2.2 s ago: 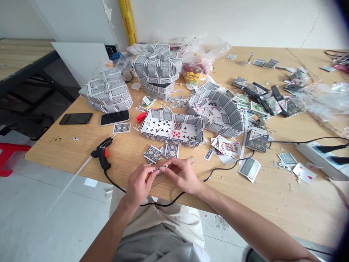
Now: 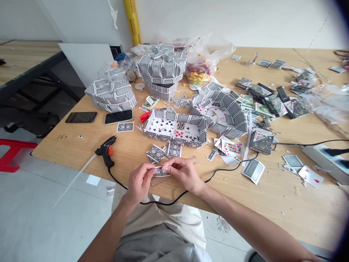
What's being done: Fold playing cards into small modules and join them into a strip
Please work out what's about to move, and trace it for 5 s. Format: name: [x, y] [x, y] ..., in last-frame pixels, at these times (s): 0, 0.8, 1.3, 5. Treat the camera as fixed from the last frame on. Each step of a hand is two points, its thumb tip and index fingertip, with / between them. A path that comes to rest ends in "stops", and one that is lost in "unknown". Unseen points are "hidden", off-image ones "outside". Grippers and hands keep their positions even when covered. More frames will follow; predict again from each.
folded playing card module: [161, 171] [158, 170] [157, 170] [167, 163]
right hand: [162, 168]/[161, 168] [160, 169]/[163, 175] [157, 175]/[162, 183] [170, 152]/[175, 165]

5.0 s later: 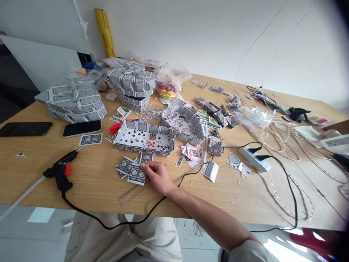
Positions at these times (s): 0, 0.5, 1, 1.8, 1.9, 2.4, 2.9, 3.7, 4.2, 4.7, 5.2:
folded playing card module: [137, 175] [136, 175] [136, 175] [125, 167] [123, 165] [130, 165] [124, 168] [121, 170] [120, 170] [120, 174] [122, 170]
folded playing card module: [147, 158] [147, 158] [147, 158] [147, 158] [144, 160] [145, 162] [141, 164] [141, 166] stops
right hand: [140, 163]/[145, 176] [140, 163]/[145, 176] [139, 164]/[146, 178] [145, 161]/[146, 170] [147, 160]/[146, 163] [143, 168]/[138, 163] [146, 160]/[143, 162] [139, 170]/[141, 168] [140, 173]/[138, 166] [138, 171]/[142, 161] [138, 169]/[138, 161]

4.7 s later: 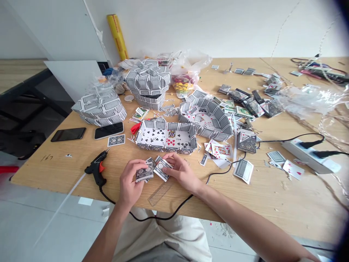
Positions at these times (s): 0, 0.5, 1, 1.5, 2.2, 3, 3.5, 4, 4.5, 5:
folded playing card module: [145, 172] [146, 169] [148, 169] [152, 172] [155, 178] [184, 189] [179, 182] [175, 182] [175, 181] [180, 178]
clear plastic ruler: [161, 191] [161, 191] [161, 191] [161, 191] [161, 191] [174, 179] [166, 177] [166, 166] [186, 174] [186, 168]
left hand: [144, 170]/[147, 167] [148, 175]/[149, 164] [152, 175]/[149, 160] [154, 176]/[154, 166] [151, 175]/[151, 184] [167, 189]/[165, 187] [152, 182]/[153, 180] [154, 178]/[154, 178] [165, 194]/[171, 184] [171, 182]/[174, 176]
right hand: [162, 170]/[164, 161] [161, 169]/[160, 160] [162, 167]/[160, 161] [158, 176]/[156, 167] [156, 177]/[158, 176] [187, 186]/[189, 184] [184, 189]/[181, 187] [174, 199]/[170, 188] [174, 202]/[169, 188] [175, 203]/[172, 187]

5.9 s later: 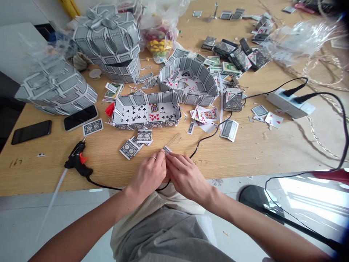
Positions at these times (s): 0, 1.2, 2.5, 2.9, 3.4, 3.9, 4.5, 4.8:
folded playing card module: [166, 151] [162, 156] [122, 149] [124, 149] [122, 148] [123, 149] [127, 150] [128, 149]
folded playing card module: [144, 135] [144, 135] [139, 141] [133, 146] [133, 145] [132, 146] [136, 147] [139, 147]
clear plastic ruler: [172, 143] [137, 164] stops
left hand: [159, 162]/[164, 154] [151, 157]/[156, 151] [116, 148]/[122, 144] [119, 148]/[124, 145] [123, 152]/[120, 145] [124, 154]/[123, 146] [129, 154]/[128, 147] [130, 155]/[128, 147]
right hand: [167, 170]/[159, 161] [169, 166]/[160, 162] [144, 145]/[143, 140] [139, 152]/[135, 140] [141, 154]/[134, 138] [141, 154]/[133, 139] [140, 157]/[132, 141] [140, 157]/[133, 140]

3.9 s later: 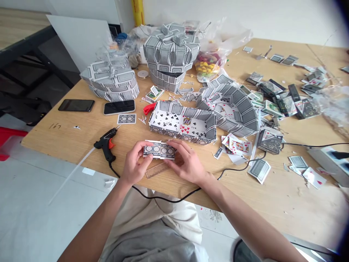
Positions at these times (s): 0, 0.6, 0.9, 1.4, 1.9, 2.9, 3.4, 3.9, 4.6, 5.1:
folded playing card module: [152, 149] [155, 151] [156, 151] [157, 153] [157, 152] [157, 153] [157, 153] [158, 153] [164, 144] [168, 140]
folded playing card module: [167, 151] [170, 154] [172, 155] [173, 156] [173, 155] [172, 155] [172, 155] [172, 155] [177, 150] [180, 146]
left hand: [152, 154]/[152, 146] [156, 156]/[156, 149] [157, 157]/[156, 149] [161, 160]/[158, 151] [160, 160]/[157, 150] [161, 161]/[158, 151] [160, 161]/[157, 151] [161, 161]/[157, 151] [147, 150]/[143, 141] [159, 157]/[157, 138]
right hand: [166, 160]/[165, 144] [165, 163]/[164, 145] [165, 163]/[165, 145] [165, 164]/[165, 146] [165, 163]/[167, 145] [164, 166]/[165, 146] [164, 166]/[165, 146] [164, 166]/[165, 146] [170, 156]/[174, 140] [174, 152]/[177, 138]

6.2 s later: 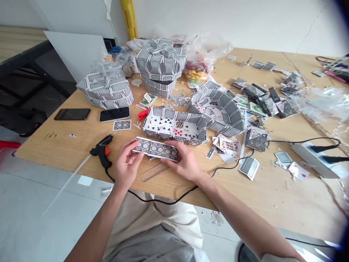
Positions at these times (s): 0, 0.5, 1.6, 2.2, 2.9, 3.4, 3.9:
folded playing card module: [157, 148] [157, 149] [172, 116] [170, 113] [167, 112] stops
folded playing card module: [171, 153] [171, 153] [187, 119] [186, 116] [179, 114] [176, 115] [176, 115]
folded playing card module: [142, 145] [142, 145] [159, 115] [149, 109] [151, 113] [154, 112] [156, 111]
left hand: [144, 152]/[140, 143] [145, 153]/[140, 144] [162, 117]/[162, 114] [150, 112]/[149, 106] [156, 119]/[152, 111] [157, 117]/[147, 111] [160, 113]/[150, 111]
right hand: [163, 160]/[164, 144] [163, 160]/[164, 144] [178, 125]/[180, 112] [178, 122]/[180, 108] [174, 119]/[172, 109] [174, 120]/[169, 112] [171, 121]/[169, 112]

